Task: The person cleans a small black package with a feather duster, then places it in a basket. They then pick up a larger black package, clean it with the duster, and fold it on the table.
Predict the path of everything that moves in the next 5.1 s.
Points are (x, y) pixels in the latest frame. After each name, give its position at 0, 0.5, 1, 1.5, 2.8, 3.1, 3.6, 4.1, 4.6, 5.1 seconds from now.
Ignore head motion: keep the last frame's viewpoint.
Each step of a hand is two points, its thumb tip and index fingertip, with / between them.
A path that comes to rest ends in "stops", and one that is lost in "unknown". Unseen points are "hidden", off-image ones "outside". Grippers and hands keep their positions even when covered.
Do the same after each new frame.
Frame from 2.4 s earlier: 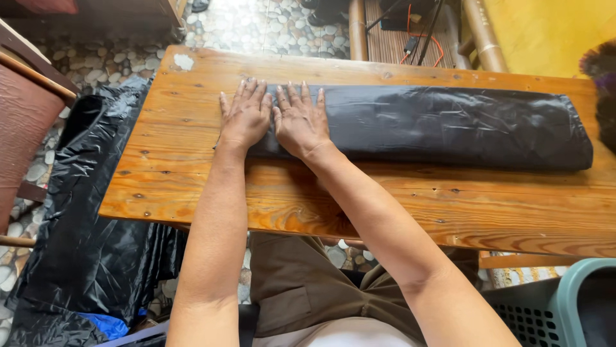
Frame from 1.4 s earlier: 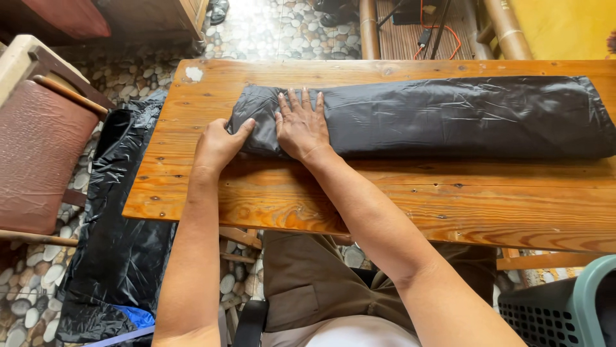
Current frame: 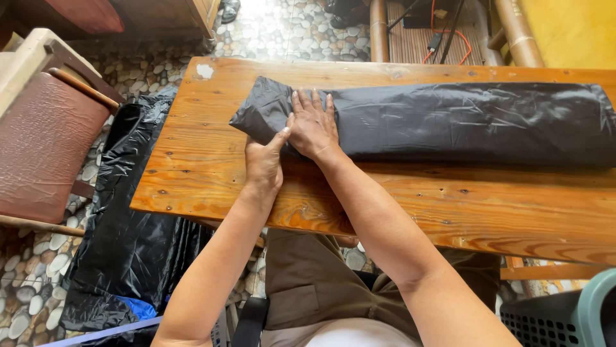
black folded fabric cover: (424, 121) (429, 126) (440, 123) (445, 120) (449, 127) (445, 128) (446, 128) (454, 127) (452, 129) (442, 125)
left hand: (294, 123)/(271, 111) (295, 133)/(278, 115) (297, 141)/(282, 98) (298, 145)/(296, 92) (311, 166)/(324, 136) (321, 171)/(324, 138) (313, 164)/(316, 147) (311, 125)/(289, 124) (319, 125)/(294, 117) (309, 126)/(287, 106)
right hand: (291, 118)/(295, 97) (292, 117)/(295, 95) (293, 119)/(292, 98) (307, 95)/(295, 87) (323, 99)/(322, 89) (324, 98)/(320, 77) (288, 98)/(301, 88) (313, 77)/(311, 75) (355, 69)/(330, 62) (340, 108)/(338, 99)

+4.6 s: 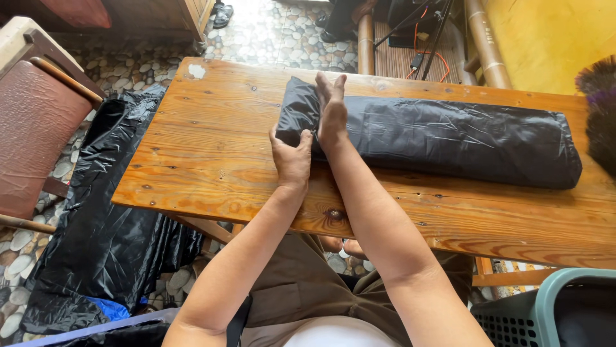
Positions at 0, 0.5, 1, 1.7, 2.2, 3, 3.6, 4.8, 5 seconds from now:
left hand: (308, 126)/(284, 117) (298, 127)/(278, 107) (325, 134)/(311, 101) (333, 154)/(330, 114) (320, 152)/(329, 122) (343, 110)/(340, 97) (346, 113)/(342, 98) (335, 99)/(329, 98) (344, 103)/(331, 101)
right hand: (344, 75)/(321, 67) (328, 111)/(327, 103) (331, 117)/(331, 117) (348, 94)/(356, 88) (351, 102)/(355, 82) (349, 107)/(350, 94) (344, 145)/(365, 118) (352, 142)/(369, 109) (356, 142)/(369, 111)

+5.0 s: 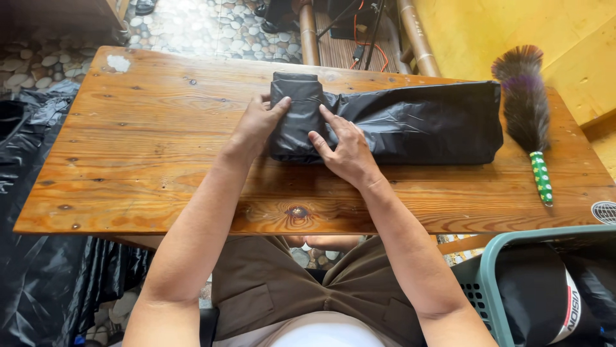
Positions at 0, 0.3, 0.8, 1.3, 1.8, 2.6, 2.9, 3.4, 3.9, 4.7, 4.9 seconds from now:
black folded fabric cover: (385, 123) (381, 126) (382, 126) (384, 125) (385, 128) (383, 127) (384, 126) (380, 130) (377, 128) (372, 125) (371, 125)
left hand: (294, 97)/(280, 95) (292, 98)/(278, 92) (287, 95)/(277, 94) (289, 99)/(268, 86) (313, 116)/(308, 96) (313, 117)/(306, 99) (315, 116)/(306, 100) (314, 124)/(305, 101) (342, 136)/(331, 111) (342, 133)/(328, 107) (343, 132)/(328, 106)
right hand: (310, 137)/(320, 104) (304, 140)/(309, 108) (314, 119)/(326, 103) (313, 125)/(325, 99) (325, 121)/(324, 109) (312, 138)/(317, 115) (311, 143)/(317, 118) (361, 128)/(373, 109) (371, 121)/(377, 109) (473, 155)/(485, 158) (465, 164)/(454, 169)

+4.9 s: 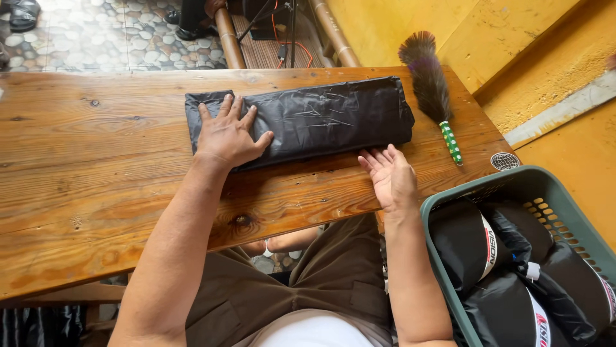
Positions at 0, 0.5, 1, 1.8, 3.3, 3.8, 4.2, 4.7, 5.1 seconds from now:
black folded fabric cover: (300, 121) (304, 111) (305, 112) (259, 120) (256, 121) (254, 118) (250, 116) (250, 119) (251, 122)
left hand: (274, 133)/(255, 109) (273, 129)/(254, 108) (272, 128)/(253, 106) (270, 150)/(244, 103) (238, 154)/(222, 106) (230, 140)/(206, 96) (240, 155)/(224, 103) (243, 162)/(231, 109) (249, 159)/(234, 117)
right hand: (389, 144)/(383, 150) (360, 119)/(364, 124) (340, 114)/(354, 118) (278, 159)/(264, 106) (276, 158)/(243, 135) (271, 150)/(239, 135) (259, 151)/(234, 141) (247, 173)/(231, 126) (257, 148)/(236, 114)

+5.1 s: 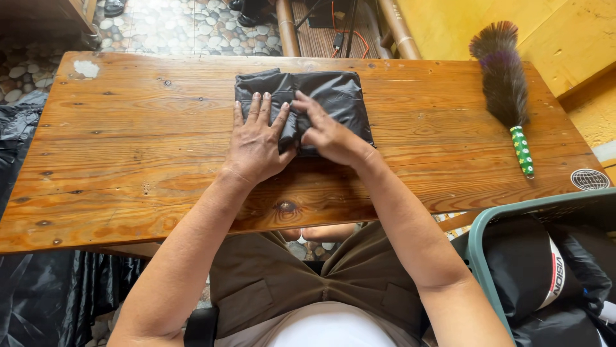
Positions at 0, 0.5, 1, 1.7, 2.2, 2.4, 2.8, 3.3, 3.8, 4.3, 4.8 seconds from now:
black folded fabric cover: (303, 111) (304, 113) (305, 116) (298, 112) (295, 115) (296, 115) (295, 115) (306, 115) (310, 105) (269, 104) (270, 108)
left hand: (297, 147)/(287, 104) (297, 149)/(287, 108) (294, 153)/(287, 109) (290, 145)/(282, 101) (289, 147)/(281, 104) (300, 133)/(284, 109) (294, 128)/(287, 110) (303, 133)/(291, 119) (307, 142)/(281, 103) (286, 151)/(280, 99) (265, 90)/(236, 84)
right hand: (306, 137)/(289, 101) (343, 68)/(340, 71) (324, 79)/(326, 80) (294, 115)/(291, 91) (289, 123)/(285, 99) (292, 129)/(286, 98) (318, 83)/(321, 58) (345, 124)/(374, 109) (327, 124)/(348, 111) (273, 143)/(277, 96) (282, 157)/(260, 113)

